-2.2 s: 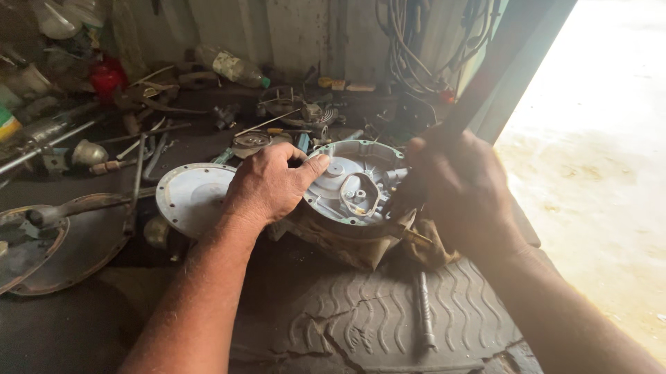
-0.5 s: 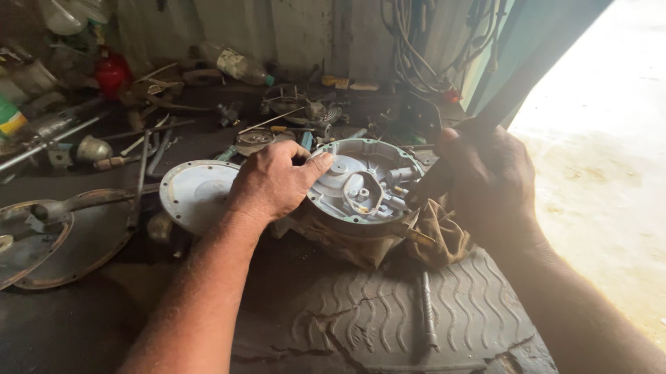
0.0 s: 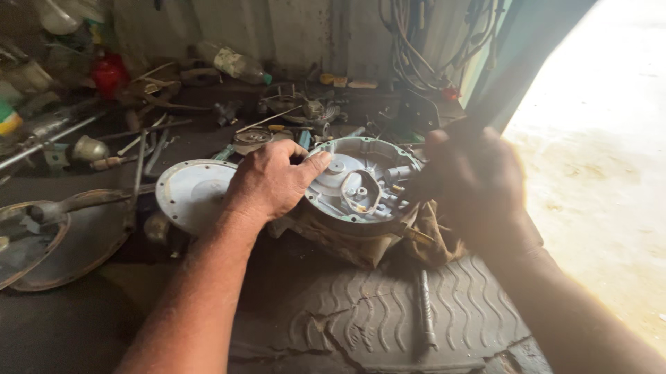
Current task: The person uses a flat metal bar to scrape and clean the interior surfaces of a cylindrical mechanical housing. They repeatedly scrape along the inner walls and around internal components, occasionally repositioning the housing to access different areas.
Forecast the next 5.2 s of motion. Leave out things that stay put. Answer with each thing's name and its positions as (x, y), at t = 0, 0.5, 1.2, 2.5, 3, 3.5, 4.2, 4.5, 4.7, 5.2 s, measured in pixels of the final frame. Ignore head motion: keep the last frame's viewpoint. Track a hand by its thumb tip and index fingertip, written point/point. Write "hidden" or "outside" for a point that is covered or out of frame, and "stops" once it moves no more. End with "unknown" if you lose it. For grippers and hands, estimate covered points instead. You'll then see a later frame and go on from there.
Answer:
long flat metal bar: (485, 112) (467, 118) (462, 114) (426, 114) (472, 110) (489, 103) (475, 106) (515, 105) (508, 102) (472, 106)
right hand: (434, 133)/(426, 155) (425, 148)/(427, 157) (422, 146)/(415, 153) (401, 160)/(407, 165) (453, 132)/(436, 138) (447, 128)/(438, 142) (419, 149)/(423, 157) (469, 112)/(460, 116) (468, 120)/(455, 129) (425, 149)/(419, 145)

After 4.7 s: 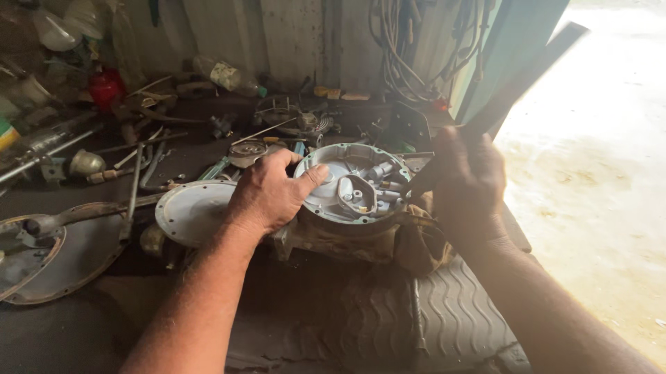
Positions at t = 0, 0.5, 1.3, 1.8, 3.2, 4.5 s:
long flat metal bar: (489, 117) (456, 122) (474, 120) (453, 119) (456, 117) (462, 117)
left hand: (325, 172)/(299, 162) (317, 171)/(305, 163) (321, 171)/(306, 164) (321, 170)/(305, 164) (311, 178)/(307, 160) (337, 175)/(332, 167)
right hand: (452, 135)/(441, 143) (413, 162)/(407, 158) (437, 141)/(425, 148) (409, 152)/(411, 161) (424, 133)/(418, 139) (423, 145)/(421, 151)

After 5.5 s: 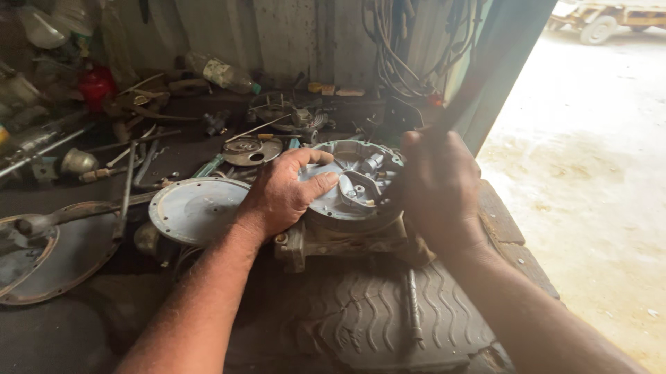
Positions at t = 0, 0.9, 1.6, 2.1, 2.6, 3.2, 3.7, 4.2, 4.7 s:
long flat metal bar: (451, 114) (447, 121) (452, 121) (440, 123) (433, 122) (449, 123) (446, 123) (452, 110) (447, 110)
left hand: (336, 176)/(327, 160) (337, 175)/(328, 160) (337, 175)/(329, 160) (336, 174)/(328, 160) (336, 175)/(329, 160) (335, 175)/(328, 161) (336, 175)/(328, 161) (335, 182)/(318, 165) (334, 150)/(316, 133)
right hand: (400, 139)/(407, 139) (411, 134)/(415, 141) (417, 138)/(416, 146) (409, 141)/(412, 148) (395, 141)/(405, 144) (402, 140)/(405, 141) (408, 136)/(411, 144) (418, 127)/(413, 135) (419, 129)/(408, 141)

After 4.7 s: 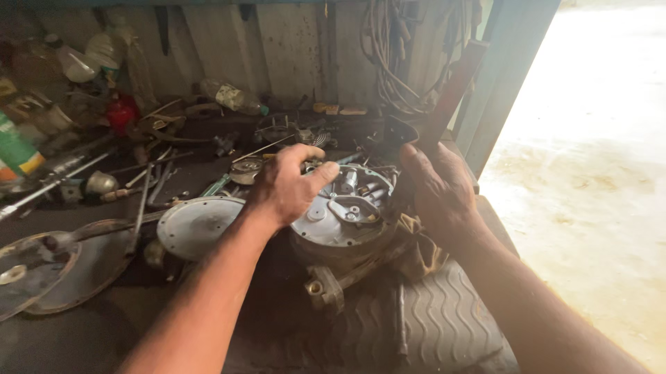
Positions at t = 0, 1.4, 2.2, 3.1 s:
long flat metal bar: (435, 127) (439, 139) (421, 148) (424, 147)
left hand: (333, 167)/(317, 152) (329, 171)/(337, 163) stops
right hand: (409, 145)/(402, 156) (409, 162)/(406, 169) (393, 151)/(399, 158) (399, 158)/(394, 166)

